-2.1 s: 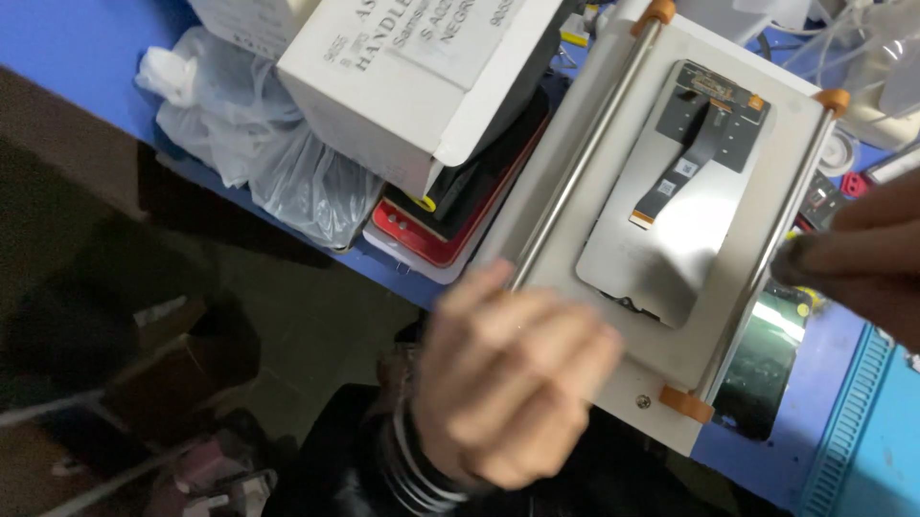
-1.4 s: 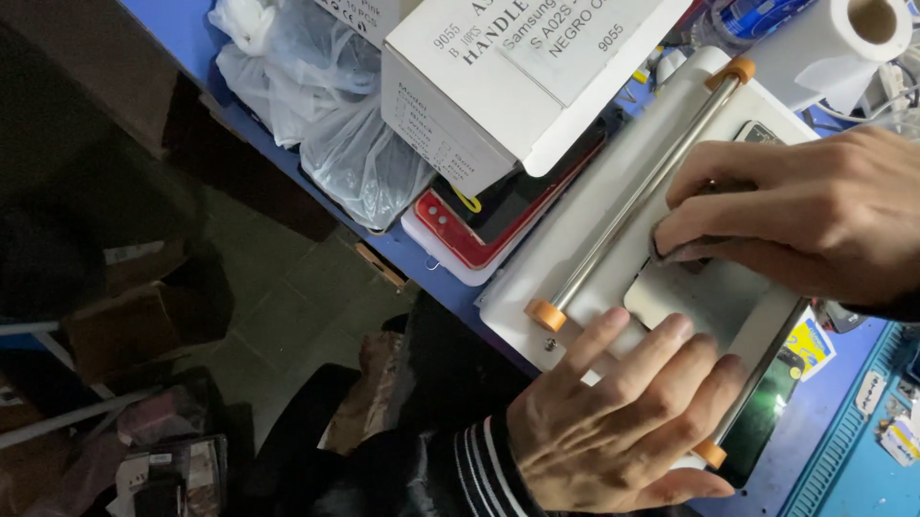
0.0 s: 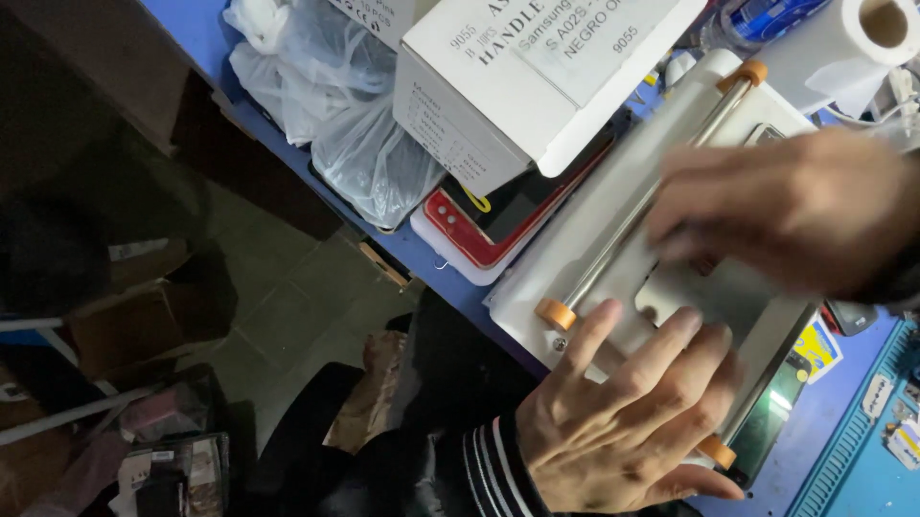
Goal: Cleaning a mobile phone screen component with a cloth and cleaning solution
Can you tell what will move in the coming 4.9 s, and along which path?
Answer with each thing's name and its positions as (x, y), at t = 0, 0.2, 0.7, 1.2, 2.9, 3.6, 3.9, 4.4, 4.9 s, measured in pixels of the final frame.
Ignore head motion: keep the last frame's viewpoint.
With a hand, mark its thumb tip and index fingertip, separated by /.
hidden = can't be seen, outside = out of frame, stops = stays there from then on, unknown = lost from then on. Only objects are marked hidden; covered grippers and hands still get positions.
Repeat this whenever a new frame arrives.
gray cleaning cloth: (683, 241) (707, 207) (700, 217) (673, 252) outside outside outside outside outside
clear spray bottle: (917, 137) (917, 137) (917, 137) (917, 137) (917, 137) (917, 137) (917, 137) outside outside
left hand: (748, 501)/(735, 360) (753, 509)/(750, 364) (765, 512)/(763, 370) outside/(758, 359) outside outside outside outside outside
right hand: (677, 248)/(671, 260) (692, 205)/(680, 195) (692, 228)/(674, 235) (652, 266)/(652, 260) outside outside outside outside outside

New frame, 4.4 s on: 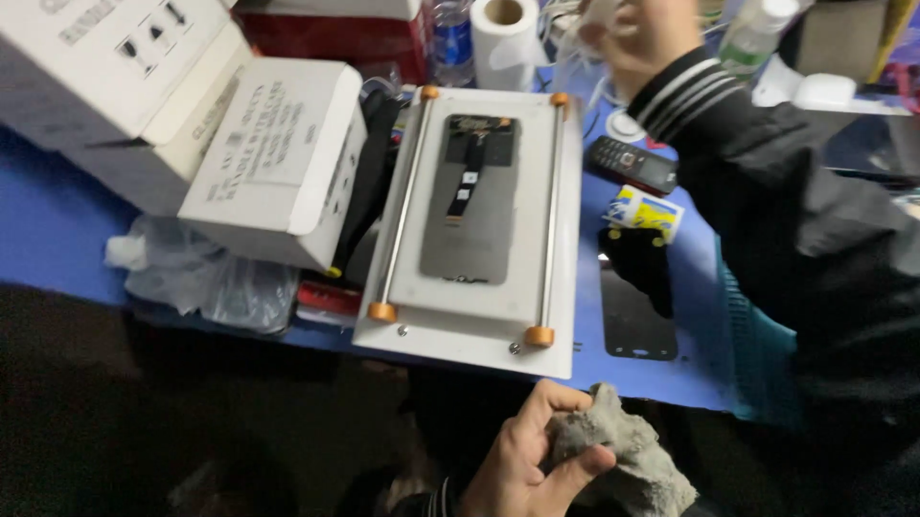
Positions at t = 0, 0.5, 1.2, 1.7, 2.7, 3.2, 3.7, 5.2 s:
gray cleaning cloth: (621, 452) (517, 463) outside (322, 513) (483, 425) (494, 393) (477, 396) (473, 94)
clear spray bottle: (586, 60) (778, 378) outside outside (468, 287) (477, 138) (477, 138) hidden
left hand: (613, 449)/(587, 420) (495, 436)/(496, 433) outside (291, 507)/outside (473, 424)/(490, 422) (468, 354)/(461, 358) (426, 337)/(435, 329) (478, 304)/(472, 293)
right hand: (586, 72)/(586, 51) (805, 342)/(807, 337) outside outside/(450, 476) unknown

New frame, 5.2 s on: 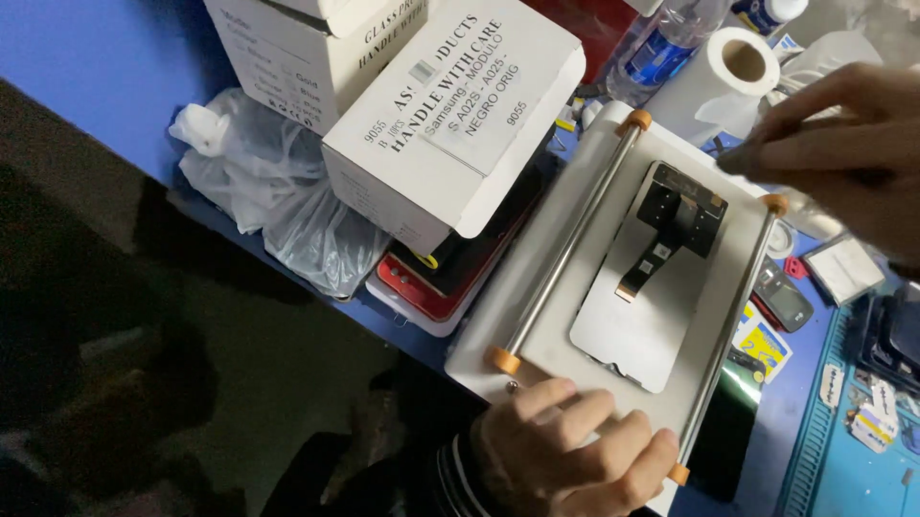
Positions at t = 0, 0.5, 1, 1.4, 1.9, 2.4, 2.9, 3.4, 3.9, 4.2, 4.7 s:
gray cleaning cloth: (740, 158) (653, 150) (646, 156) (642, 154) (637, 151) (640, 154) (630, 176) (621, 194) (599, 233) (592, 240) (580, 286)
left hand: (680, 461)/(666, 433) (650, 433)/(658, 413) (657, 453)/(646, 350) (655, 452)/(646, 347) (653, 455)/(644, 348) (657, 455)/(646, 349) (654, 451)/(643, 346) (651, 449)/(633, 344) (645, 450)/(627, 345) (644, 451)/(627, 345) (653, 449)/(630, 347)
right hand: (735, 160)/(709, 161) (665, 150)/(642, 150) (659, 152)/(646, 153) (650, 156)/(643, 156) (651, 151)/(634, 155) (646, 156)/(635, 154) (629, 186)/(619, 187) (624, 195)/(608, 201) (613, 227)/(594, 232) (606, 236)/(592, 240) (591, 259)/(595, 275)

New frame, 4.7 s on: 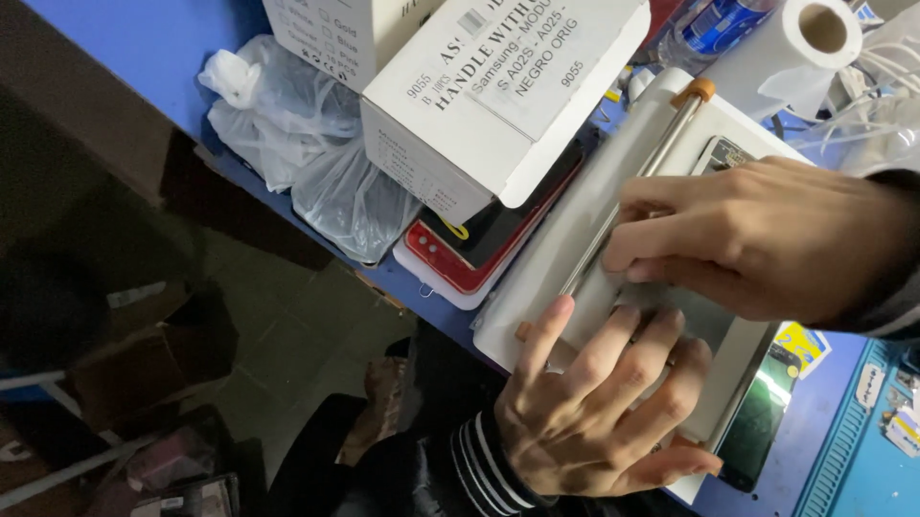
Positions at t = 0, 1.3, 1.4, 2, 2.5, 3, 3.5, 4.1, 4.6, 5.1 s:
gray cleaning cloth: (632, 276) (861, 103) (885, 85) (794, 114) (796, 122) (784, 119) (814, 146) (816, 145) (830, 153) (809, 145)
left hand: (725, 468)/(696, 349) outside/(713, 371) outside/(725, 368) (743, 386)/(742, 371) (741, 389)/(745, 370) (783, 498)/(748, 371) (788, 501)/(753, 373) (787, 505)/(752, 372) (789, 511)/(754, 371) outside/(759, 377)

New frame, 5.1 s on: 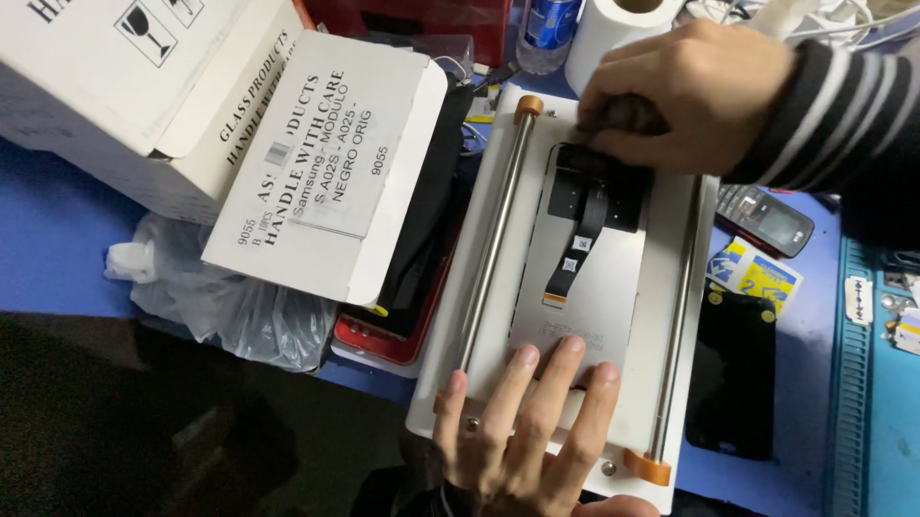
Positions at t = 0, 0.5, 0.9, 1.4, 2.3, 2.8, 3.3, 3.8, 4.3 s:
gray cleaning cloth: (621, 121) (680, 129) (654, 95) (689, 130) (588, 118) (629, 110) (600, 111) (694, 137) (706, 144)
right hand: (610, 137)/(596, 122) (658, 152)/(645, 135) (623, 116)/(615, 98) (664, 154)/(645, 147) (567, 138)/(561, 123) (603, 137)/(592, 121) (586, 137)/(575, 118) (672, 168)/(668, 154) (662, 163)/(668, 140)

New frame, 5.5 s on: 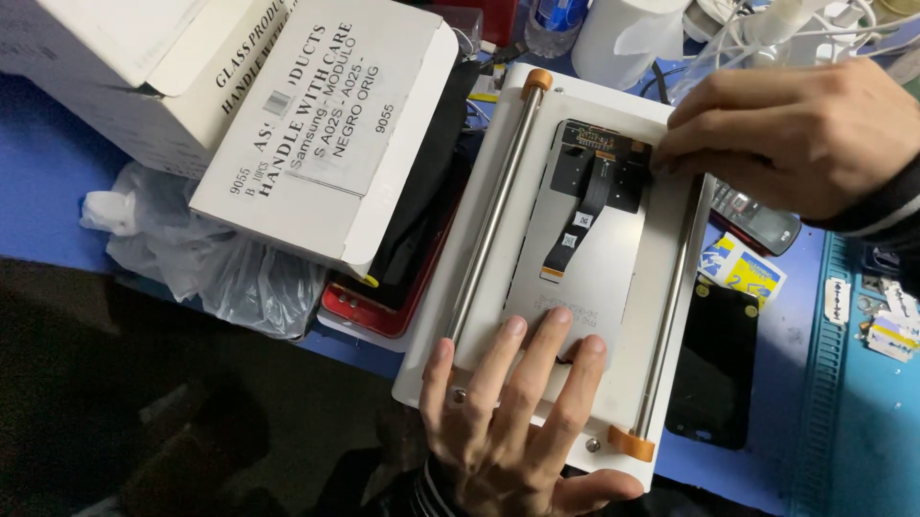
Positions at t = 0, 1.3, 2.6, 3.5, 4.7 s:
gray cleaning cloth: (683, 161) (653, 234) (710, 220) (651, 290) (594, 262)
left hand: (642, 494)/(597, 348) (637, 496)/(594, 349) outside/(582, 403) outside/(576, 477) (548, 514)/(550, 449)
right hand: (681, 164)/(659, 157) (673, 209)/(639, 231) (709, 217)/(702, 204) (675, 304)/(636, 312) (620, 245)/(594, 250)

